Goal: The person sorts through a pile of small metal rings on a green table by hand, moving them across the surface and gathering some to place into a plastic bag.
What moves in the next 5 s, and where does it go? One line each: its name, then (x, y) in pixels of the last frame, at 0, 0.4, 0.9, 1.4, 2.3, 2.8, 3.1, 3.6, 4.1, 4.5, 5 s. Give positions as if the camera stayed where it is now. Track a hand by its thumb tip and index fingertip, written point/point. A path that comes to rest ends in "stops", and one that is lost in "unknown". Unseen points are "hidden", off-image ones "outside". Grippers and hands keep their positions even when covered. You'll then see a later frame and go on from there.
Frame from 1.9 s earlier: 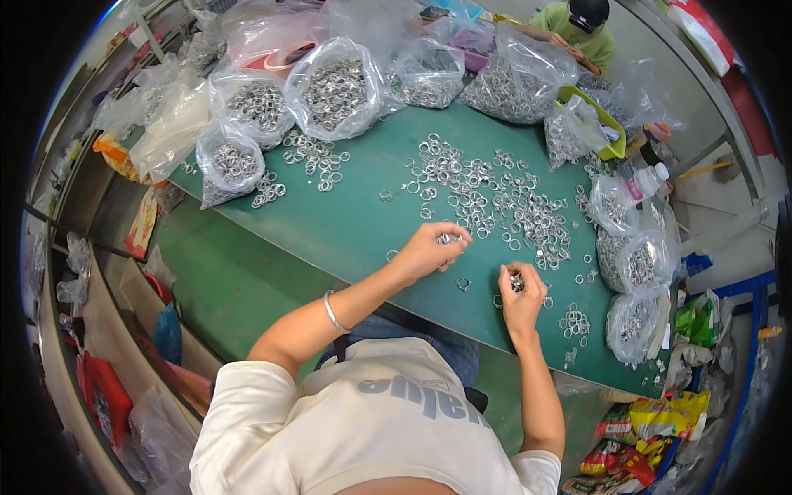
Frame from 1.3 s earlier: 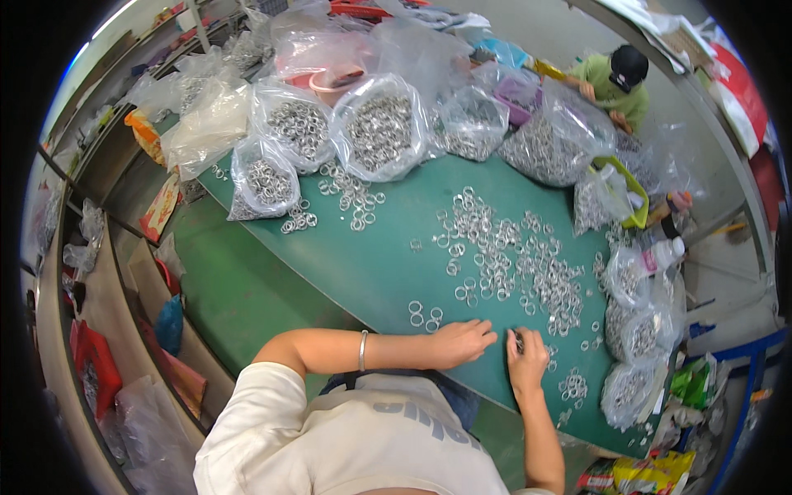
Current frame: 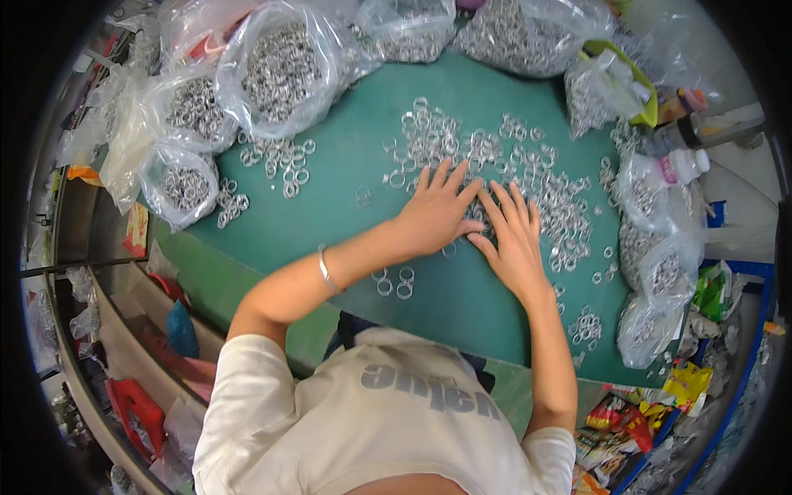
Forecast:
silver ring with setting: (364, 197) (364, 197) (364, 197) (364, 197) (364, 197) (352, 211) hidden hidden hidden hidden hidden
large silver ring: hidden hidden hidden hidden hidden (386, 145) (386, 145) (386, 145) (398, 156) (315, 210) (309, 219)
silver ring: hidden hidden (428, 272) (398, 282) hidden hidden hidden hidden hidden hidden hidden
silver ring: hidden hidden hidden hidden hidden hidden hidden hidden (481, 223) (452, 259) (450, 246)
left hand: (465, 217)/(477, 180) (396, 296)/(401, 255) (409, 311)/(408, 272) (391, 296)/(395, 270) (375, 221)/(372, 190) (357, 219)/(359, 200) (294, 90)/(293, 72) (291, 137)/(287, 116) (393, 171)/(396, 160) (319, 221)/(318, 196) (348, 225)/(348, 202)
right hand: (481, 235)/(489, 195) (476, 271)/(475, 240) (449, 291)/(450, 269) (403, 292)/(397, 275) (466, 242)/(465, 225) (423, 251)/(419, 229) (425, 187)/(425, 165) (452, 197)/(452, 194) (486, 222)/(476, 212) (455, 268)/(448, 248) (451, 256)/(444, 237)

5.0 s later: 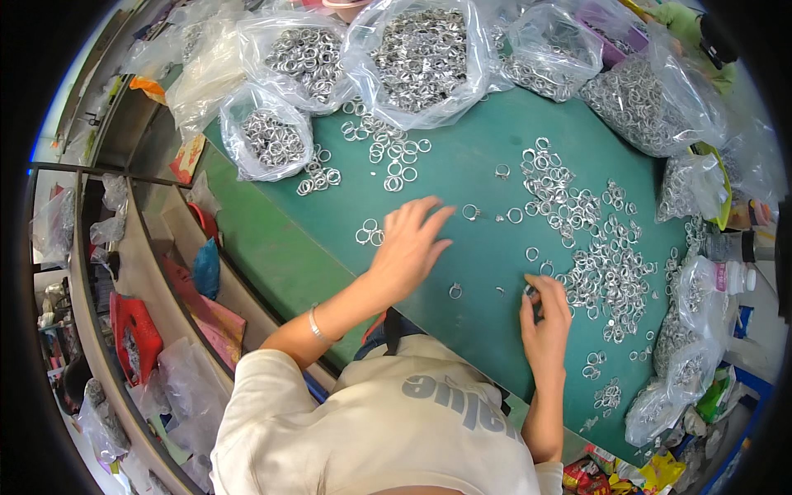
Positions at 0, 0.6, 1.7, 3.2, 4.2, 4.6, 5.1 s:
small silver ring: (455, 291) (488, 276) (390, 145) hidden hidden hidden hidden
silver ring: (530, 291) (558, 324) (501, 270) hidden hidden hidden hidden
silver ring: hidden hidden hidden (497, 287) (578, 367) (559, 376) hidden
left hand: (440, 238)/(449, 216) (460, 296)/(478, 269) (389, 147)/(391, 133) (494, 298)/(509, 278) (567, 371)/(585, 363) (548, 377)/(567, 372) (599, 318)/(624, 311)
right hand: (526, 300)/(527, 281) (562, 325)/(560, 311) (506, 267)/(497, 251) (511, 333)/(522, 312) (606, 396)/(611, 396) (621, 332)/(632, 326) (603, 328)/(625, 312)

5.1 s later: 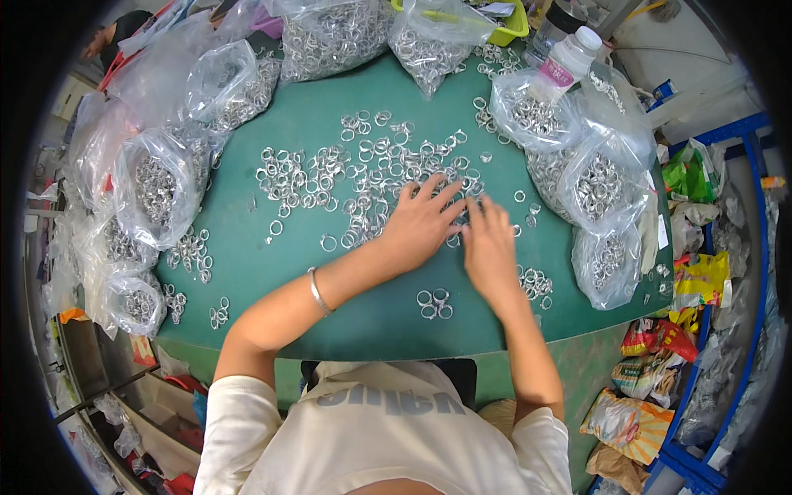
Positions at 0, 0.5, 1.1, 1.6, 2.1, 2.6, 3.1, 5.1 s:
silver ring with setting: hidden hidden hidden hidden (406, 270) (450, 277) stops
left hand: (446, 229)/(463, 202) (386, 205)/(394, 188) (412, 189)/(415, 163) (388, 195)/(390, 180) (408, 285)/(417, 258) (406, 278)/(413, 247) (332, 172)/(329, 168) (320, 174)/(328, 159)
right hand: (464, 232)/(473, 200) (478, 219)/(478, 203) (459, 192)/(457, 172) (424, 171)/(419, 154) (424, 173)/(432, 172) (445, 242)/(442, 225) (433, 183)/(428, 175) (440, 293)/(434, 281)

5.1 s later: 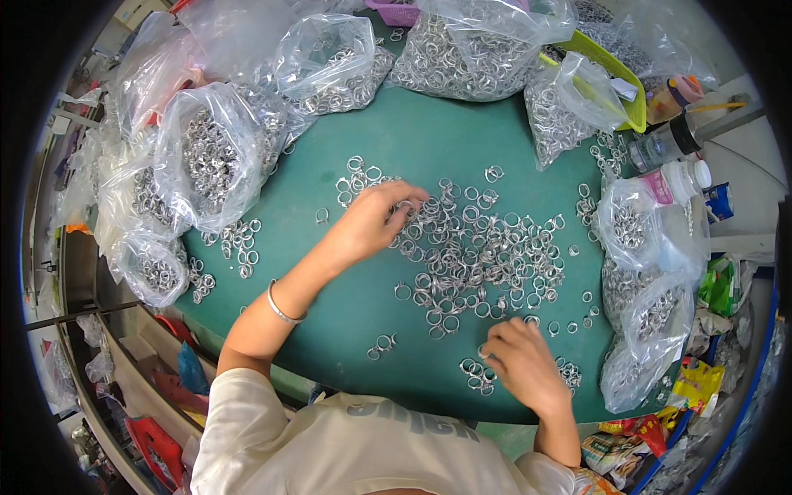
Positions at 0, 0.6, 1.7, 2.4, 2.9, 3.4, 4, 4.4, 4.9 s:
silver ring: hidden hidden hidden hidden hidden hidden hidden (517, 274) (364, 301)
left hand: (411, 209)/(425, 196) (452, 207)/(463, 194) (465, 268)/(470, 257) (476, 236)/(477, 230) (487, 256)/(505, 237) (502, 265)/(521, 248) (529, 237)/(532, 235) (515, 278)/(525, 273) (362, 307)/(374, 292)
right hand: (489, 364)/(489, 353) (521, 286)/(525, 276) (490, 306)/(498, 291) (526, 267)/(529, 254) (504, 314)/(505, 287) (571, 266)/(575, 258) (560, 275)/(560, 262) (567, 282)/(569, 278) (443, 357)/(450, 342)

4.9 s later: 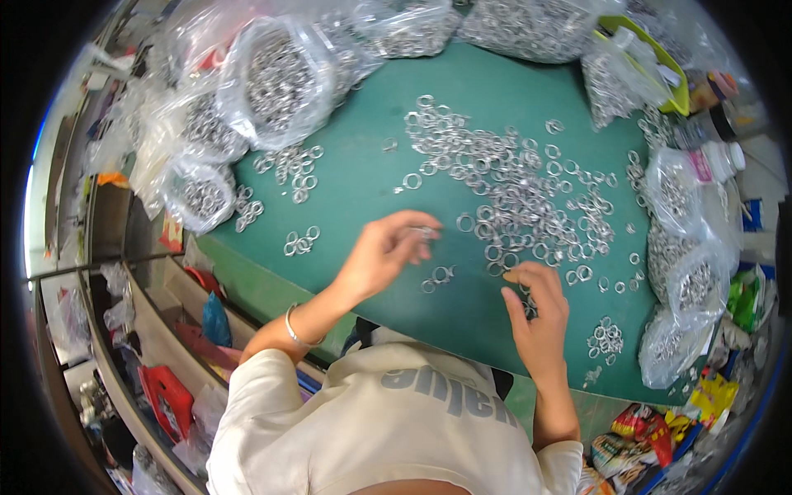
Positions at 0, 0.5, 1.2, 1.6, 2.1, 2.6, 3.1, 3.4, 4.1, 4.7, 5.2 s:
pile of silver rings: (510, 186) (510, 186) (507, 177) (505, 168) (515, 174) (515, 174) (515, 174) (518, 176) (495, 174) (488, 176) (489, 160)
silver ring: (423, 233) (346, 257) hidden hidden hidden hidden hidden hidden hidden hidden hidden
left hand: (421, 238)/(435, 224) (344, 259)/(349, 247) (317, 246)/(321, 208) (482, 229)/(503, 208) (456, 169)/(474, 145) (465, 175)/(477, 159) (508, 231)/(519, 211) (554, 273)/(577, 250) (528, 219)/(551, 206) (525, 185)/(550, 187) (521, 240)/(533, 234)
right hand: (500, 295)/(509, 279) (451, 309)/(452, 292) (537, 258)/(570, 224) (516, 234)/(522, 206) (594, 214)/(598, 202) (581, 228)/(583, 226) (614, 278)/(618, 277) (630, 293)/(635, 293) (584, 243)/(594, 222) (587, 263)/(596, 249) (564, 232)/(571, 222)

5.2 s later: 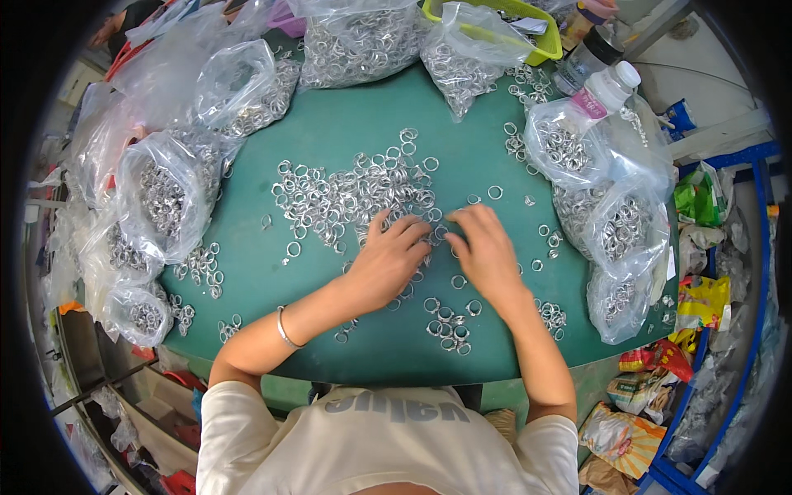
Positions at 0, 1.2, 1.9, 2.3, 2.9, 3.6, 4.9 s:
pile of silver rings: (359, 198) (359, 203) (359, 203) (359, 203) (359, 203) (353, 186) (344, 187)
silver ring: hidden hidden (415, 244) (231, 334) hidden hidden hidden
left hand: (415, 261)/(423, 251) (468, 260)/(469, 245) (413, 251)/(415, 240) (234, 334)/(230, 328) (290, 314)/(279, 287) (322, 205)/(321, 187) (254, 324)/(255, 294)
right hand: (455, 236)/(457, 224) (514, 277)/(519, 269) (477, 257)/(479, 233) (461, 309)/(456, 290) (429, 267)/(449, 211) (426, 174)/(421, 153) (401, 210)/(396, 204)

